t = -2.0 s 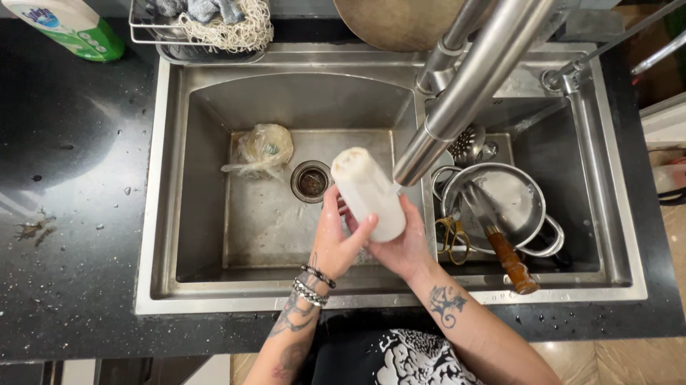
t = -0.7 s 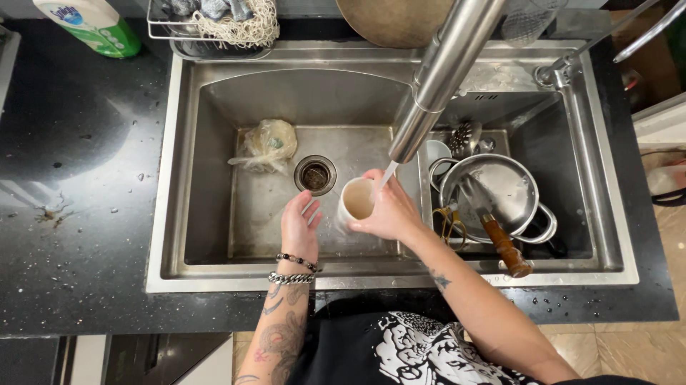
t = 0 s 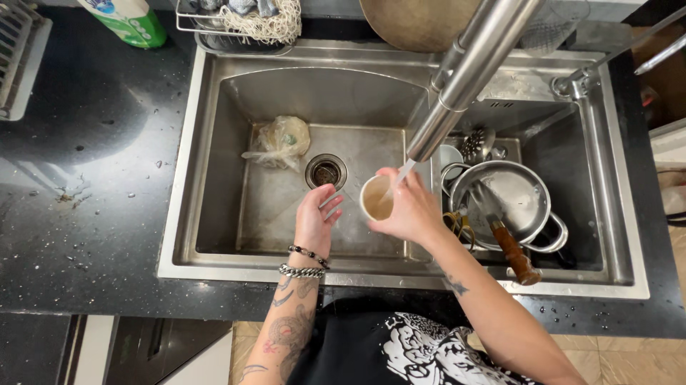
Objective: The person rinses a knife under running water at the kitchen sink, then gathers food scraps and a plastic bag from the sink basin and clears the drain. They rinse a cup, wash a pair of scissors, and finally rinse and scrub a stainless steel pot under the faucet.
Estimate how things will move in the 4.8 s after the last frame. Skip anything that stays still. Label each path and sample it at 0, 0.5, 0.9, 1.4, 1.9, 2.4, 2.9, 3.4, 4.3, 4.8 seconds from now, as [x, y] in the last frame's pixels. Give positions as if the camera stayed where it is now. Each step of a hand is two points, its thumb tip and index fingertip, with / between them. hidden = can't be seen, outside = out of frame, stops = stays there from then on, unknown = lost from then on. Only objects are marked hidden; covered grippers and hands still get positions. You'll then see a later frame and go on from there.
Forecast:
tall white cup: [378, 199] [372, 188] [374, 177] [378, 189] [375, 200] [398, 199] [364, 190] [399, 198] [316, 198] [286, 195]
knife with brown wooden handle: [497, 227] [497, 227] [497, 227] [497, 227] [497, 227] [497, 227] [497, 227] [497, 227] [491, 226] [567, 215]
left hand: [321, 189]/[329, 185] [322, 190]/[330, 187] [328, 188]/[337, 187] [333, 190]/[341, 189] [380, 236]/[362, 180] [399, 180]/[403, 187] [349, 173]/[371, 177] [390, 177]/[408, 187] [312, 202]/[337, 172] [316, 208]/[252, 168]
right hand: [372, 223]/[383, 171] [367, 211]/[390, 162] [366, 202]/[393, 156] [364, 208]/[384, 163] [368, 212]/[376, 175] [424, 176]/[406, 178] [383, 181]/[366, 183] [430, 198]/[420, 185] [491, 252]/[510, 257] [567, 256]/[606, 247]

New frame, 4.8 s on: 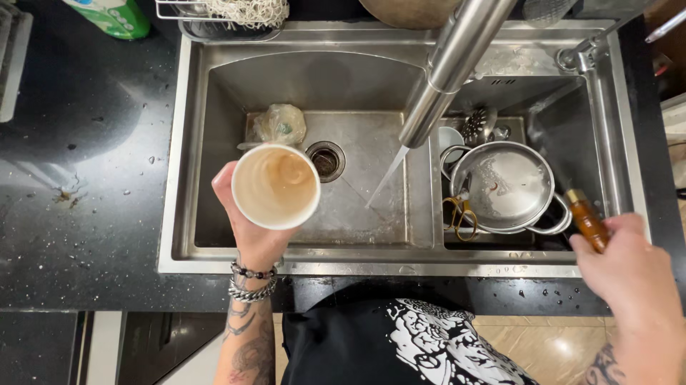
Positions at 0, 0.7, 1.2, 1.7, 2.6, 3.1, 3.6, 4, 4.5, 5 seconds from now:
tall white cup: [274, 192] [232, 196] [78, 246] [56, 248] [75, 245] stops
knife with brown wooden handle: [573, 197] [406, 209] [397, 206] [406, 204] [370, 150] [353, 136] [361, 143] [358, 128] [385, 187] [395, 192]
left hand: [312, 201]/[244, 163] [275, 206]/[201, 190] [124, 239]/[51, 265] [114, 243]/[42, 283] [380, 163]/[397, 168] [351, 166]/[356, 158] [338, 179]/[356, 178] [341, 182]/[363, 182] [323, 189]/[335, 188] [322, 191]/[332, 191]
right hand: [573, 239]/[614, 228] [427, 228]/[426, 241] [419, 233]/[424, 224] [435, 239]/[440, 214] [393, 180]/[385, 172] [360, 158]/[352, 163] [362, 162]/[355, 169] [366, 146]/[356, 151] [409, 207]/[392, 203] [413, 222]/[410, 202]

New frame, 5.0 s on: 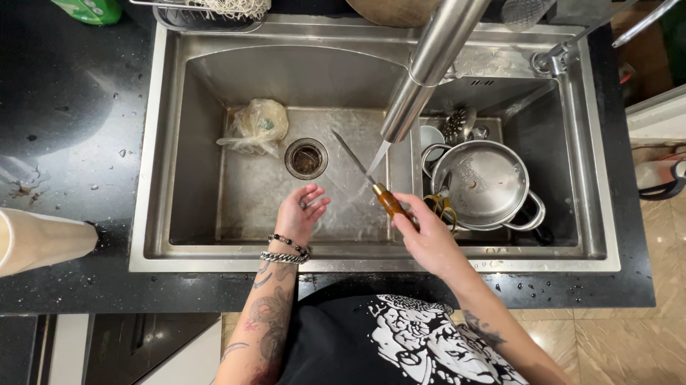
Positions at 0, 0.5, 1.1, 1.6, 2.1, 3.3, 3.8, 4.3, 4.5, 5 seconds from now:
knife with brown wooden handle: [376, 187] [358, 177] [354, 149] [374, 180] [406, 217] hidden hidden hidden hidden hidden
right hand: [394, 217]/[391, 198] [370, 213]/[374, 199] [365, 161]/[349, 171] [397, 194]/[379, 203] [431, 253]/[440, 227] unknown

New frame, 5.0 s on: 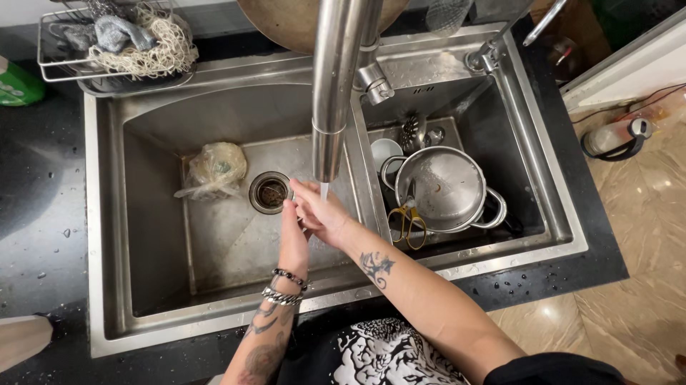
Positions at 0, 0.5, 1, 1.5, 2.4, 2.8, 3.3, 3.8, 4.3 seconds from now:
gold-handled scissors: [407, 216] [407, 216] [405, 213] [428, 208] [329, 222] [344, 238] [344, 226] [319, 204] [309, 227]
left hand: [285, 206]/[303, 198] [315, 194]/[307, 172] [331, 203]/[336, 209] [311, 211]/[315, 216] [277, 223]/[285, 224] [281, 222]/[287, 222] [284, 223]/[292, 223] [326, 193]/[323, 193] [308, 216]/[313, 221]
right hand: [295, 183]/[299, 195] [311, 176]/[286, 187] [404, 218]/[418, 213] [432, 221]/[449, 205] [342, 250]/[363, 211] [357, 263]/[378, 233] [380, 222]/[375, 237] [348, 205]/[334, 208] [343, 215]/[334, 219]

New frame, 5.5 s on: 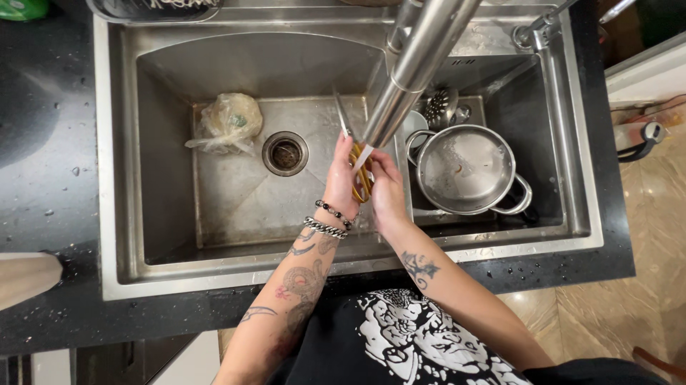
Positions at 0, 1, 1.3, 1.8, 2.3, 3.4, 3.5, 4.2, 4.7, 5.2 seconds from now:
gold-handled scissors: [354, 150] [345, 143] [347, 176] [353, 190] [353, 188] [366, 209] [364, 211] [355, 180] [331, 145] [340, 141]
left hand: [348, 140]/[354, 129] [350, 146]/[339, 122] [348, 170]/[340, 164] [349, 169]/[361, 173] [339, 166]/[359, 170] [310, 171]/[363, 174] [308, 170]/[359, 170] [317, 154]/[357, 157] [347, 148]/[349, 138] [351, 146]/[329, 139]
right hand: [375, 161]/[364, 152] [358, 152]/[330, 151] [358, 169]/[339, 177] [375, 185]/[352, 192] [380, 202]/[361, 198] [373, 238]/[388, 222] [378, 228]/[377, 215] [383, 184]/[365, 187] [382, 154]/[371, 151] [344, 137]/[325, 146]

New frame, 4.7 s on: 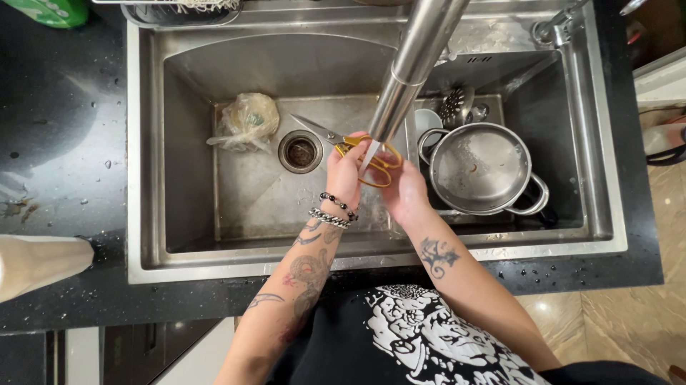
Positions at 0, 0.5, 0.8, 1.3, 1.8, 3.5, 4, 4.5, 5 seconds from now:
gold-handled scissors: [345, 143] [354, 140] [334, 138] [347, 158] [365, 164] hidden hidden hidden hidden
stainless steel two-handled pot: [480, 167] [480, 167] [480, 167] [480, 167] [480, 167] hidden [330, 160] [330, 168] [329, 168]
left hand: [361, 146]/[363, 137] [365, 145]/[344, 138] [339, 139]/[343, 135] [352, 139]/[364, 149] [371, 194]/[352, 160] unknown
right hand: [396, 152]/[385, 149] [359, 136]/[339, 144] [349, 150]/[335, 154] [352, 156]/[342, 152] [509, 170]/[537, 154] unknown

